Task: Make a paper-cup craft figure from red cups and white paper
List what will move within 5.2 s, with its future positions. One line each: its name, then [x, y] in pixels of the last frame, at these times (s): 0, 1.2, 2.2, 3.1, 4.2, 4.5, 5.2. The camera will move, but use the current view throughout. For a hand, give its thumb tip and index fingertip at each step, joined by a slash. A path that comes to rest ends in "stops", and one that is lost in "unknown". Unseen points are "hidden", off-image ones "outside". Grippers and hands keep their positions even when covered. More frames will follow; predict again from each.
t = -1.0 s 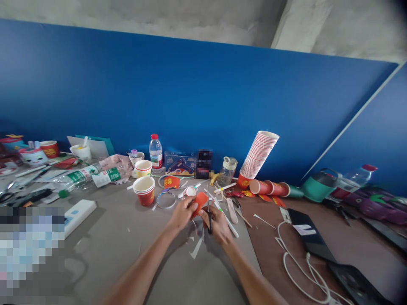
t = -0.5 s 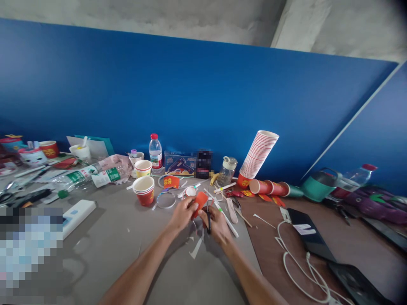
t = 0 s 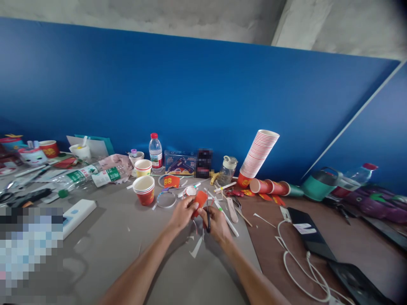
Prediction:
black-handled scissors: [209, 218] [208, 220] [203, 227] [203, 226] [203, 225] [203, 225] [208, 226]
plain red paper cup cutout: [201, 200] [192, 197] [188, 196] [188, 197] [190, 199] [189, 199] [202, 204]
left hand: [199, 203]/[202, 200] [186, 192]/[183, 186] [182, 189]/[183, 186] [181, 189]/[183, 185] [183, 191]/[185, 187] [183, 191]/[185, 188] [196, 197]/[193, 201]
right hand: [198, 210]/[205, 221] [199, 219]/[206, 225] [194, 227]/[199, 232] [194, 227]/[199, 233] [194, 226]/[199, 232] stops

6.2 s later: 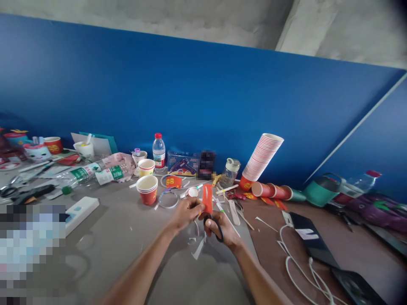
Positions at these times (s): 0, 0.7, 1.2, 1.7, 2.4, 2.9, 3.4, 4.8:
plain red paper cup cutout: [207, 199] [205, 204] [205, 205] [205, 205] [204, 204] [203, 204] [199, 202] [202, 200]
left hand: [207, 206]/[200, 213] [208, 212]/[204, 218] [206, 211]/[202, 220] [206, 212]/[202, 221] [206, 212]/[201, 222] [205, 212]/[200, 222] [202, 209]/[197, 218] [201, 200]/[200, 196]
right hand: [208, 220]/[203, 228] [209, 219]/[206, 237] [209, 220]/[204, 232] [207, 218]/[204, 233] [202, 218]/[206, 240] [199, 220]/[210, 239] [207, 211]/[203, 221] [202, 216]/[201, 214]

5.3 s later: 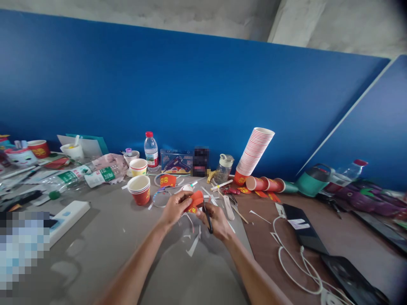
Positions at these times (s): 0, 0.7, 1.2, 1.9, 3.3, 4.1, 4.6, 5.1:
black-handled scissors: [207, 215] [205, 216] [207, 211] [200, 221] stops
plain red paper cup cutout: [196, 198] [192, 197] [192, 192] [181, 191] [185, 196] [187, 199] [188, 200] [189, 202]
left hand: [195, 200]/[195, 196] [188, 195]/[187, 186] [189, 192]/[186, 195] [181, 188]/[179, 192] [185, 193]/[185, 194] [188, 197]/[189, 197] [189, 197]/[189, 198] [189, 200]/[191, 202]
right hand: [195, 214]/[203, 218] [194, 214]/[198, 218] [196, 208]/[201, 214] [189, 219]/[196, 226] [186, 220]/[193, 227] [186, 219]/[192, 228] [187, 219]/[193, 227] [186, 217]/[196, 228]

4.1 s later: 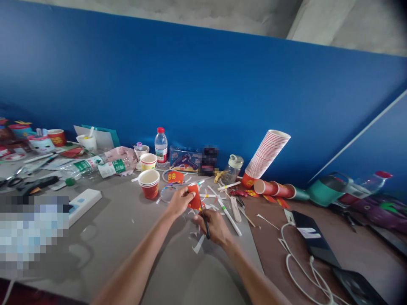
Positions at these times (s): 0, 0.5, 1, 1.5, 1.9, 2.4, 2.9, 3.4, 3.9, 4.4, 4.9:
black-handled scissors: [205, 221] [205, 221] [205, 220] [207, 221] [207, 220] [210, 217] [216, 210] [218, 212] [220, 208] [216, 212] [208, 216]
plain red paper cup cutout: [195, 197] [196, 198] [196, 199] [197, 200] [197, 201] [199, 202] [194, 193] [189, 188] [190, 185] [203, 194] [207, 200]
left hand: [196, 194]/[196, 194] [197, 195]/[197, 196] [197, 197]/[198, 199] [198, 198]/[197, 199] [198, 199]/[200, 201] [200, 203]/[201, 207] [193, 189]/[194, 190] [188, 187]/[183, 186] [189, 188]/[184, 185] [202, 197]/[199, 195] [206, 199]/[205, 197]
right hand: [193, 216]/[198, 225] [194, 216]/[199, 224] [194, 214]/[203, 225] [195, 213]/[203, 225] [195, 212]/[202, 226] [197, 209]/[206, 222] [207, 209]/[213, 205] [212, 214]/[218, 199] [210, 207]/[214, 208] [211, 212]/[211, 209] [202, 221]/[197, 209]

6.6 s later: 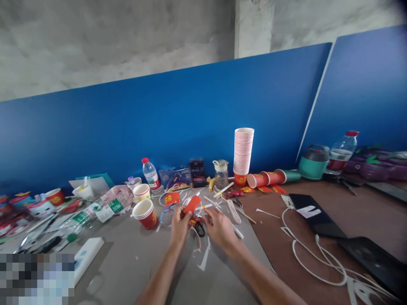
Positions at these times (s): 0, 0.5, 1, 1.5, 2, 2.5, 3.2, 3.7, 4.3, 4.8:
black-handled scissors: [199, 227] [199, 227] [199, 227] [199, 227] [200, 224] [204, 219] [208, 216] stops
plain red paper cup cutout: [192, 205] [205, 212] [203, 214] [183, 203] [190, 213] [192, 217] [188, 211] [191, 217] stops
left hand: [193, 212]/[189, 208] [204, 218]/[203, 217] [203, 219]/[202, 216] [183, 207]/[181, 204] [182, 217]/[186, 211] [188, 222]/[191, 215] [183, 214]/[184, 213] [184, 223]/[187, 219] [189, 227]/[194, 212] [180, 201]/[184, 205]
right hand: [206, 216]/[203, 214] [206, 214]/[205, 218] [204, 214]/[202, 215] [210, 211]/[208, 209] [199, 226]/[206, 219] [208, 223]/[211, 217] [211, 220]/[211, 216] [211, 221]/[211, 218] [210, 217]/[210, 215] [210, 217]/[208, 217]

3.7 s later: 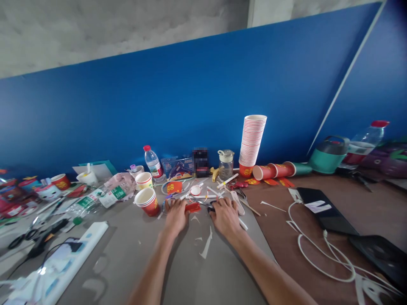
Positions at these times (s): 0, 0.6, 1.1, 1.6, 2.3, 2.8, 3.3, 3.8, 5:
red paper cup with gold print: [148, 204] [148, 204] [148, 204] [151, 205] [208, 194] [218, 189] [216, 193] [214, 195] [219, 193]
left hand: [186, 212]/[189, 208] [191, 216]/[196, 202] [183, 191]/[187, 195] [150, 207]/[151, 208] unknown
right hand: [213, 212]/[213, 208] [213, 207]/[212, 206] [213, 208]/[210, 208] [211, 208]/[210, 209] [215, 198]/[218, 185] [226, 193]/[230, 184] [222, 197]/[226, 185] [220, 199]/[224, 187] [226, 197]/[229, 186]

